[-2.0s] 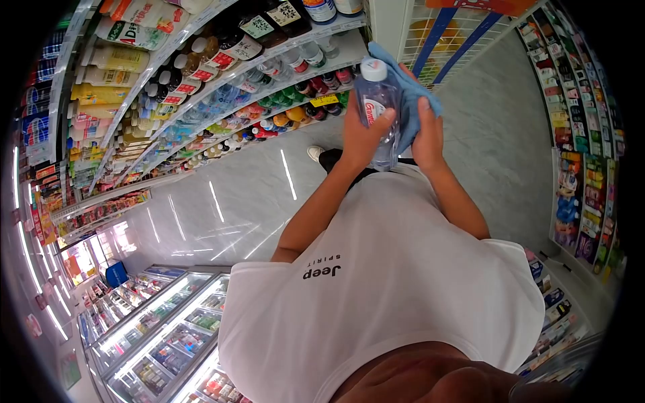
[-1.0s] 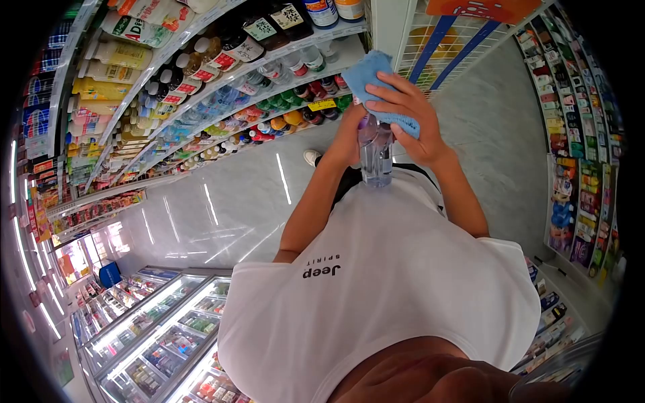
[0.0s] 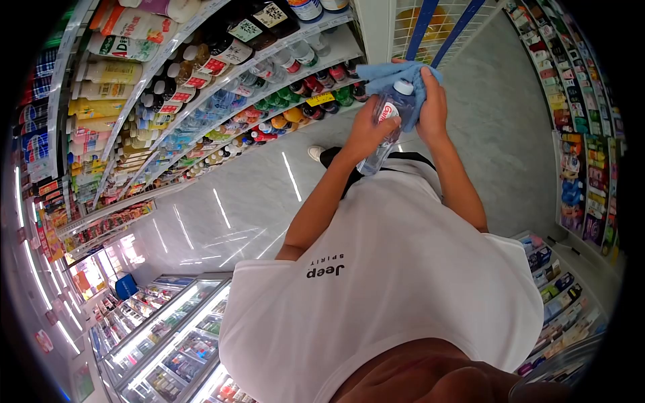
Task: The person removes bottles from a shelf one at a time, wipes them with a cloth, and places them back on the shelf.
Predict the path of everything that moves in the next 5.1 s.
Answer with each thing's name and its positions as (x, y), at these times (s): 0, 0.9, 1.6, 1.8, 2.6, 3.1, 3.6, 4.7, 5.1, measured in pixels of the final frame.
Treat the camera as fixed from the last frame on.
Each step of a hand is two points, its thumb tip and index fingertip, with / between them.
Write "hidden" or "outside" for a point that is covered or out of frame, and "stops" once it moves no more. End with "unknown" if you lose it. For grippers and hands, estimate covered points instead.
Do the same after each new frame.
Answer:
blue cleaning cloth: (400, 79) (384, 152) (394, 128) (414, 140) (423, 151) (422, 149) (423, 147) (419, 148) (416, 145)
bluish Ganten water bottle with red label: (386, 125) (381, 108) (333, 62) (334, 52) (348, 36) stops
left hand: (395, 117)/(391, 100) (396, 122)/(380, 94) (348, 67)/(326, 55) (347, 57)/(323, 45) (359, 48)/(332, 28) (356, 50)/(338, 27) (354, 42)/(334, 24) (346, 45)/(327, 33) (330, 46)/(315, 41)
right hand: (423, 67)/(397, 67) (397, 122)/(380, 120) (417, 123)/(403, 114) (436, 139)/(424, 129) (446, 151)/(434, 141) (446, 149)/(434, 139) (447, 148)/(435, 137) (443, 145)/(430, 136) (440, 141)/(427, 132)

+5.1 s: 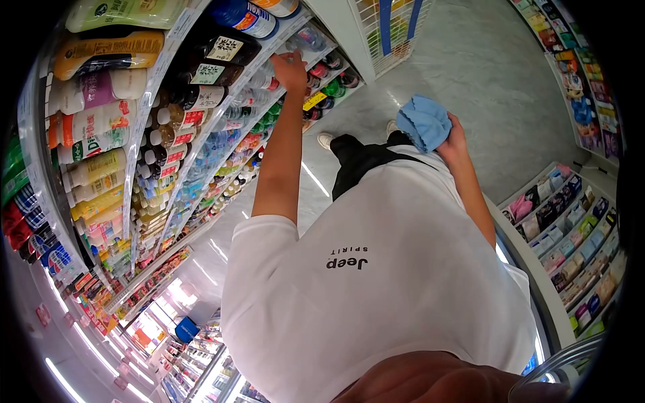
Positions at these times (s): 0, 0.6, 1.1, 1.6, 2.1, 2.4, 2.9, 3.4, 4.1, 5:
blue cleaning cloth: (423, 123) (423, 124) (423, 122) (422, 122) (420, 122) (419, 122) (418, 121) (393, 135) (403, 111) (429, 62)
clear water bottle with white tiger label: hidden hidden hidden (288, 56) (294, 61) (294, 64) (306, 81) (369, 111) (360, 108) (377, 123)
left hand: (299, 52)/(282, 52) (283, 41)/(285, 42) (286, 46)/(284, 48) (296, 56)/(276, 54) (299, 61)/(286, 54) (298, 63)/(284, 55) (289, 85)/(277, 76) (312, 88)/(325, 77) (329, 94)/(367, 81) (349, 102)/(387, 92)

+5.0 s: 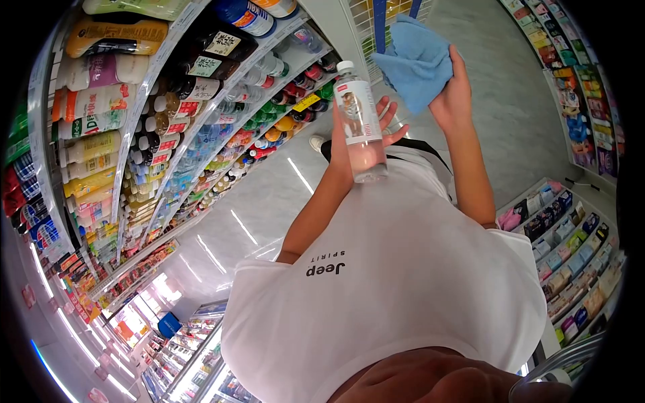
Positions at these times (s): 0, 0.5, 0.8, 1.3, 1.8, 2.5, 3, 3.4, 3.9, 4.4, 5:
blue cleaning cloth: (414, 64) (437, 84) (428, 99) (417, 106) (416, 111) (404, 121) (383, 72) (385, 77) (370, 123) (371, 76) (368, 101)
clear water bottle with white tiger label: (360, 121) (353, 123) (357, 121) (364, 116) (369, 117) (361, 108) (382, 126) (381, 127) (358, 87) (377, 119) (377, 135)
left hand: (334, 99)/(371, 92) (326, 103)/(363, 97) (329, 98)/(374, 95) (344, 95)/(379, 92) (353, 95)/(386, 97) (353, 86)/(373, 91) (360, 92)/(398, 107) (364, 93)/(396, 107) (334, 78)/(372, 75) (353, 92)/(385, 94) (348, 95)/(382, 93)
right hand: (452, 49)/(425, 40) (466, 71)/(447, 68) (457, 81)/(441, 79) (445, 81)/(423, 84) (437, 86)/(417, 92) (414, 107)/(401, 108) (396, 101)/(394, 70) (387, 103)/(378, 72) (383, 165)/(363, 147) (384, 102)/(367, 80) (382, 129)/(364, 108)

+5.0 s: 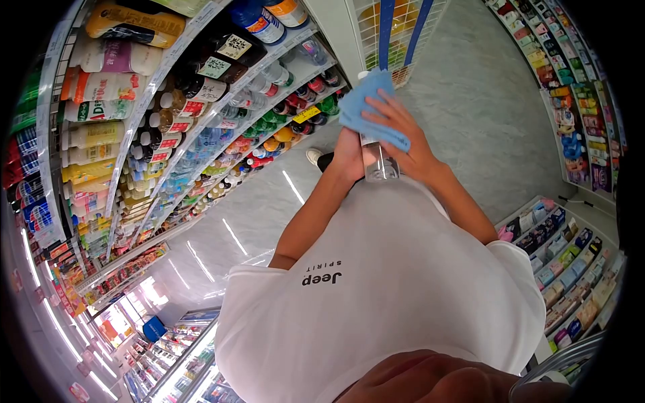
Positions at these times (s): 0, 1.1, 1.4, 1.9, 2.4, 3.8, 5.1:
blue cleaning cloth: (371, 111) (373, 87) (372, 120) (380, 96) (372, 104) (376, 87) (371, 93)
clear water bottle with white tiger label: (377, 146) (381, 136) (377, 165) (384, 137) (377, 144) (380, 135) (381, 136)
left hand: (351, 106)/(383, 106) (359, 107)/(389, 109) (351, 113)/(374, 110) (362, 109)/(382, 108) (356, 112)/(384, 110) (362, 110)/(389, 115) (363, 111)/(390, 117)
right hand: (383, 138)/(367, 117) (383, 110)/(371, 89) (385, 159)/(369, 148) (390, 124)/(377, 102) (384, 137)/(368, 119) (389, 109)/(376, 89) (384, 114)/(368, 97)

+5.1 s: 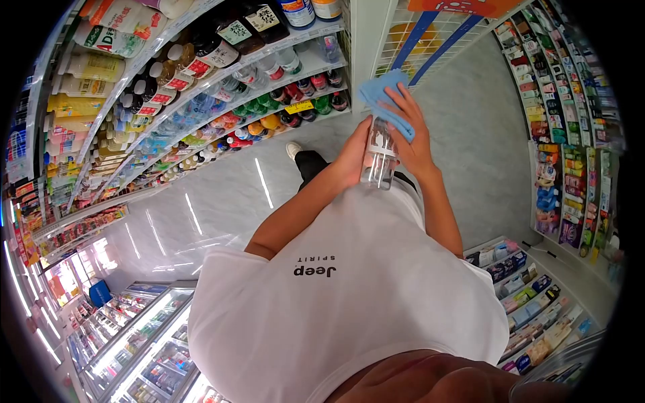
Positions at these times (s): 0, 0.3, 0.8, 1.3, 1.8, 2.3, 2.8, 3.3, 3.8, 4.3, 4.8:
blue cleaning cloth: (386, 101) (369, 141) (377, 106) (359, 135) (370, 124) (364, 112) (360, 133) (366, 116) (370, 121) (358, 131) (367, 123)
clear water bottle with white tiger label: (381, 143) (368, 100) (377, 138) (362, 99) (372, 147) (370, 143) (360, 97) (374, 153) (370, 146) (357, 95) (363, 126)
left hand: (371, 116)/(394, 129) (355, 108)/(382, 110) (363, 115)/(386, 121) (347, 112)/(376, 115) (352, 113)/(379, 116) (352, 117)/(380, 125) (346, 110)/(376, 114) (358, 115)/(381, 120) (352, 108)/(381, 115) (343, 105)/(374, 109) (342, 105)/(374, 109)
right hand: (393, 124)/(383, 104) (378, 178)/(365, 167) (385, 126)/(375, 107) (371, 170)/(357, 160) (381, 146)/(369, 130) (376, 136)/(363, 123) (372, 160)/(359, 146) (377, 146)/(362, 134) (381, 149)/(368, 130) (372, 165)/(355, 150) (378, 150)/(364, 128)

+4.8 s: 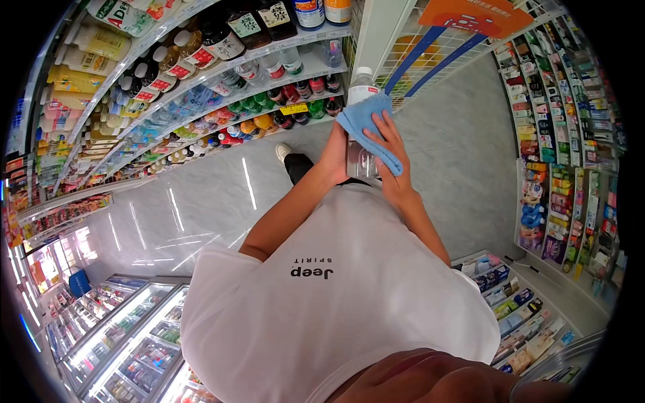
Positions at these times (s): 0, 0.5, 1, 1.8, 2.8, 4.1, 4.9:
blue cleaning cloth: (369, 127) (370, 118) (373, 120) (368, 118) (385, 103) (359, 140) (378, 116)
clear water bottle with white tiger label: (363, 131) (365, 130) (368, 130) (362, 130) (373, 138) (355, 105) (370, 141)
left hand: (344, 108)/(375, 115) (352, 114)/(371, 118) (354, 114)/(372, 115) (349, 109)/(370, 113) (359, 117)/(379, 124) (339, 104)/(374, 111) (365, 119)/(378, 125)
right hand: (377, 155)/(366, 132) (380, 143)/(367, 124) (380, 148)/(372, 123) (378, 145)/(367, 122) (392, 128)/(381, 105) (369, 175)/(355, 158) (384, 138)/(375, 115)

